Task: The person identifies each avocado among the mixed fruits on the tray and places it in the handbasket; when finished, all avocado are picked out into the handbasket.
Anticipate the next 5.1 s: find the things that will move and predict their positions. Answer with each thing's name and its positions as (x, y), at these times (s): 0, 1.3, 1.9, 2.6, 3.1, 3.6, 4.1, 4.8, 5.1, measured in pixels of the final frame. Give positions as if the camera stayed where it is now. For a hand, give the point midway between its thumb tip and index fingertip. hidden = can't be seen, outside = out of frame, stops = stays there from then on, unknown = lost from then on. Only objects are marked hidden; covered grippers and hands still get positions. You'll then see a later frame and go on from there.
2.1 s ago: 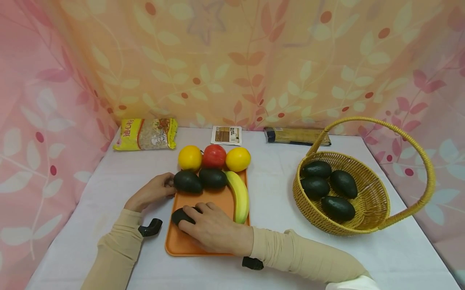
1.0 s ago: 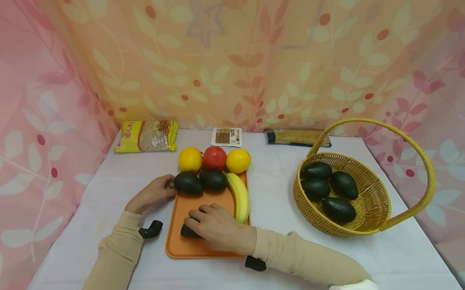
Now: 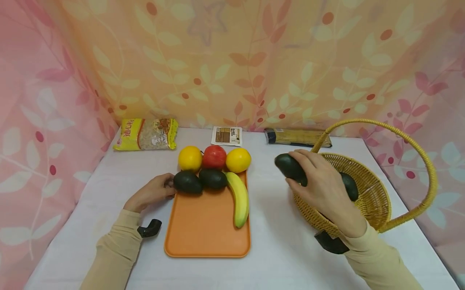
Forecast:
dark green avocado: (291, 168) (355, 187) (348, 198) (345, 197) (345, 197) (346, 199) stops
right hand: (289, 168) (357, 190) (351, 200) (345, 200) (345, 199) (325, 172) (259, 158) (209, 180) (206, 183)

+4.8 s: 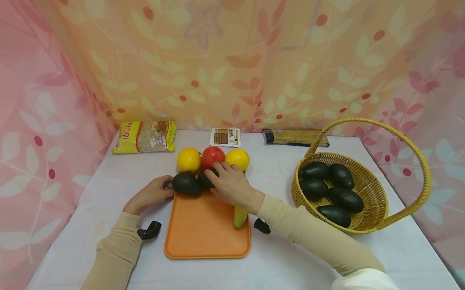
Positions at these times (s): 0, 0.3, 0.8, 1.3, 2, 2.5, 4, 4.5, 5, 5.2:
dark green avocado: (211, 180) (211, 180) (210, 180) (211, 179) (238, 158) (304, 155) (360, 185) (357, 196) stops
right hand: (207, 181) (205, 184) (206, 182) (207, 182) (236, 161) (305, 156) (364, 190) (360, 197) stops

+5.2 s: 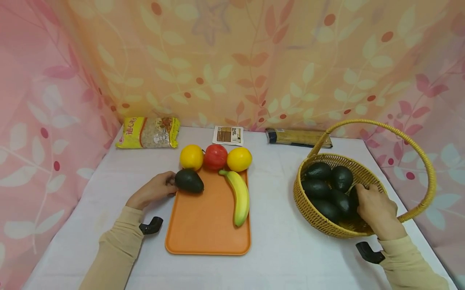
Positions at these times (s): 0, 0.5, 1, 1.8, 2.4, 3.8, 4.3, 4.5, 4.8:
dark green avocado: (189, 181) (189, 181) (189, 181) (189, 181) (188, 181) (204, 178) (251, 162) (279, 161) (315, 170)
right hand: (361, 199) (322, 169) (244, 163) (191, 177) (184, 178) (194, 183) (245, 161) (274, 158) (311, 164)

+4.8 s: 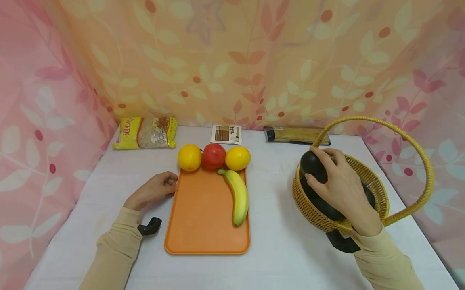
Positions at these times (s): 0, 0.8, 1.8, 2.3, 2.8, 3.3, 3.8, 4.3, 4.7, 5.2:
dark green avocado: (314, 168) (325, 185) (329, 186) (335, 189) (337, 189) (338, 190) (339, 191) (339, 187) (342, 182) (340, 192)
right hand: (310, 162) (322, 184) (324, 186) (329, 189) (334, 189) (334, 189) (333, 191) (336, 186) (339, 181) (338, 195)

